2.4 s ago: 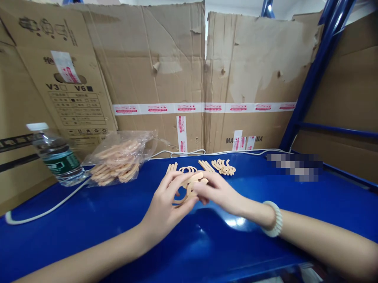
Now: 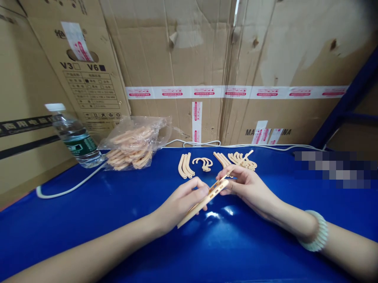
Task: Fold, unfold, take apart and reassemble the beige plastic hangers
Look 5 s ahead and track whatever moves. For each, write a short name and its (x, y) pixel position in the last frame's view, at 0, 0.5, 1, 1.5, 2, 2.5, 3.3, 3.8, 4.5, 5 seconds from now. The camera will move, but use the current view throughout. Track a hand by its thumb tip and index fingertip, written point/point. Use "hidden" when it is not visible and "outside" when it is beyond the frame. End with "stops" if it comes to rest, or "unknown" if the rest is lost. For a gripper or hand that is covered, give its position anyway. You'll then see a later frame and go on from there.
beige folding plastic hanger: (207, 198) (204, 215) (202, 224) (202, 231) (187, 214) (182, 199) (197, 196) (198, 193) (192, 191) (191, 187)
beige hanger end piece: (241, 164) (248, 194) (249, 207) (257, 224) (252, 177) (250, 153) hidden hidden hidden hidden
curved beige hanger arm: hidden hidden hidden hidden hidden hidden (208, 195) (212, 176) (229, 189) (224, 162)
left hand: (211, 188)/(207, 198) (214, 196)/(215, 201) (211, 199)/(207, 214) (213, 203)/(205, 219) (208, 187)/(210, 194) (191, 167)/(203, 173) (206, 177)/(204, 167) (204, 176)/(204, 180) (193, 171)/(194, 185) (193, 171)/(192, 183)
right hand: (220, 183)/(222, 179) (220, 191)/(219, 198) (226, 200)/(218, 207) (222, 206)/(227, 215) (234, 174)/(222, 173) (257, 157)/(247, 155) (230, 184)/(218, 174) (217, 203)/(215, 207) (226, 193)/(223, 203) (229, 172)/(220, 174)

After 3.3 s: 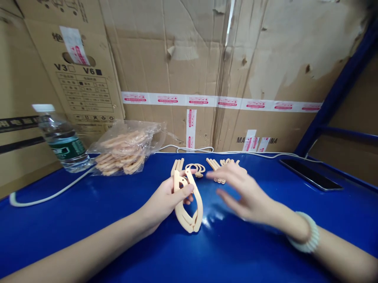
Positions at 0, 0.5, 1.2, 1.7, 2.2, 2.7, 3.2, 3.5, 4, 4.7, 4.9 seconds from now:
beige folding plastic hanger: (188, 203) (189, 199) (184, 197) (182, 193) (186, 193) (187, 191) (189, 193) (190, 193) (192, 190) stops
beige hanger end piece: hidden hidden hidden hidden hidden hidden hidden hidden hidden (219, 182) (223, 194)
curved beige hanger arm: (198, 201) (203, 182) (219, 196) (215, 169) (210, 166) (211, 166) (213, 169) stops
left hand: (197, 184)/(196, 173) (195, 183)/(195, 186) (185, 177)/(185, 192) (185, 178)/(184, 189) (193, 190)/(193, 192) (195, 187)/(192, 184) (196, 185)/(195, 191) (194, 185)/(195, 196) (193, 186)/(203, 181) (190, 185)/(197, 178) (190, 188)/(199, 178)
right hand: (220, 191)/(209, 180) (207, 210)/(205, 214) (216, 199)/(213, 209) (220, 178)/(212, 181) (215, 181)/(208, 176) (218, 179)/(209, 173) (208, 223)/(194, 222) (212, 215)/(195, 209) (213, 203)/(201, 184) (215, 181)/(213, 178) (213, 181)/(212, 176)

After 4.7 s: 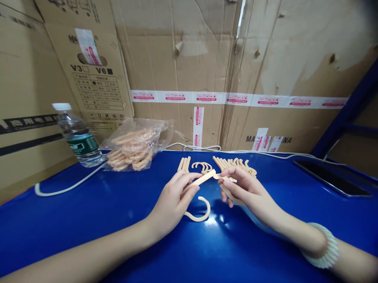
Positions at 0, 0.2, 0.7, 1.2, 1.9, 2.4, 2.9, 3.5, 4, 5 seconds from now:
beige folding plastic hanger: (200, 187) (200, 187) (197, 201) (197, 205) (194, 212) (195, 212) (182, 215) (180, 205) (187, 201) (202, 199)
beige hanger end piece: (227, 182) (232, 195) (231, 218) (235, 222) (232, 224) (234, 224) (223, 201) (254, 153) (244, 165) hidden
beige hanger hook: hidden hidden hidden hidden hidden hidden hidden (194, 202) (204, 193) (230, 182)
left hand: (197, 184)/(204, 177) (197, 187)/(206, 177) (202, 197)/(204, 193) (202, 199)/(201, 202) (190, 206)/(195, 209) (194, 204)/(195, 209) (198, 192)/(198, 200) (197, 174)/(195, 183) (187, 171)/(188, 177) (196, 189)/(204, 179)
right hand: (223, 180)/(221, 178) (221, 180)/(220, 176) (213, 197)/(209, 203) (212, 198)/(210, 211) (209, 203)/(214, 221) (209, 202)/(215, 221) (215, 201)/(221, 212) (252, 154)/(249, 157) (250, 167)/(240, 167) (219, 212)/(213, 208)

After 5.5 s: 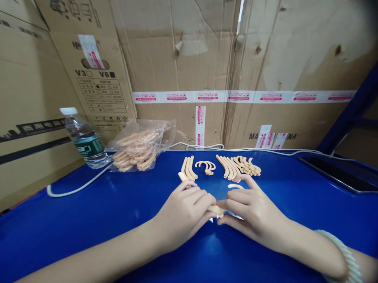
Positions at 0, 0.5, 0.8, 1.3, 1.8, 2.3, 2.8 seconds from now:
beige folding plastic hanger: (204, 200) (196, 196) (195, 193) (176, 163) (175, 170) (178, 169) (180, 168)
beige hanger hook: (236, 189) (234, 195) (234, 194) (232, 185) (228, 180) (228, 173) (209, 169)
left hand: (214, 210)/(211, 213) (205, 210)/(207, 220) (204, 208)/(209, 216) (188, 179)/(192, 186) (172, 172)/(180, 180) (180, 177)/(177, 178) (175, 162)/(173, 161)
right hand: (220, 214)/(220, 212) (216, 221)/(217, 219) (216, 220)/(217, 218) (222, 196)/(221, 192) (222, 190)/(219, 185) (222, 184)/(218, 180) (207, 174)/(200, 166)

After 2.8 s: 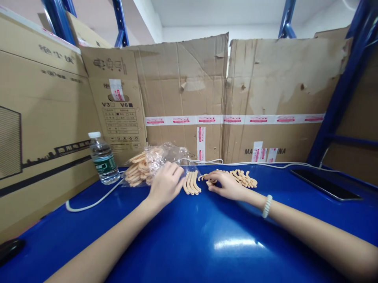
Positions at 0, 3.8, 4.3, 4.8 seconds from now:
left hand: (182, 176)/(180, 175) (198, 204)/(201, 186) stops

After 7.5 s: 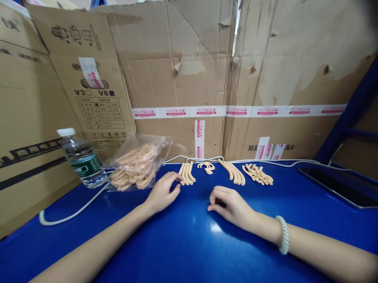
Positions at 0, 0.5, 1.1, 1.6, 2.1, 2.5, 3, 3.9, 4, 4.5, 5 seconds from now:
beige folding plastic hanger: (180, 174) (180, 174) (179, 173) (174, 174) (204, 186) (196, 192) (183, 197) (188, 206) (189, 205) (190, 204) (193, 197)
beige hanger hook: (210, 167) (210, 167) (209, 166) (211, 166) (219, 170) (219, 178) (218, 187) (216, 189) stops
left hand: (179, 184)/(183, 183) (179, 188)/(186, 182) (179, 186)/(183, 187) (179, 179)/(182, 182) (206, 202)/(210, 209) (210, 204)/(199, 185) (207, 206)/(197, 210) (211, 214)/(203, 220) (211, 214)/(201, 219) (210, 214)/(199, 217) (212, 213)/(203, 200)
right hand: (208, 207)/(214, 210) (210, 194)/(216, 197) (205, 169)/(204, 166) (203, 166)/(206, 168) (218, 167)/(217, 170) (218, 186)/(218, 186) (213, 204)/(211, 201) (209, 206)/(214, 209) stops

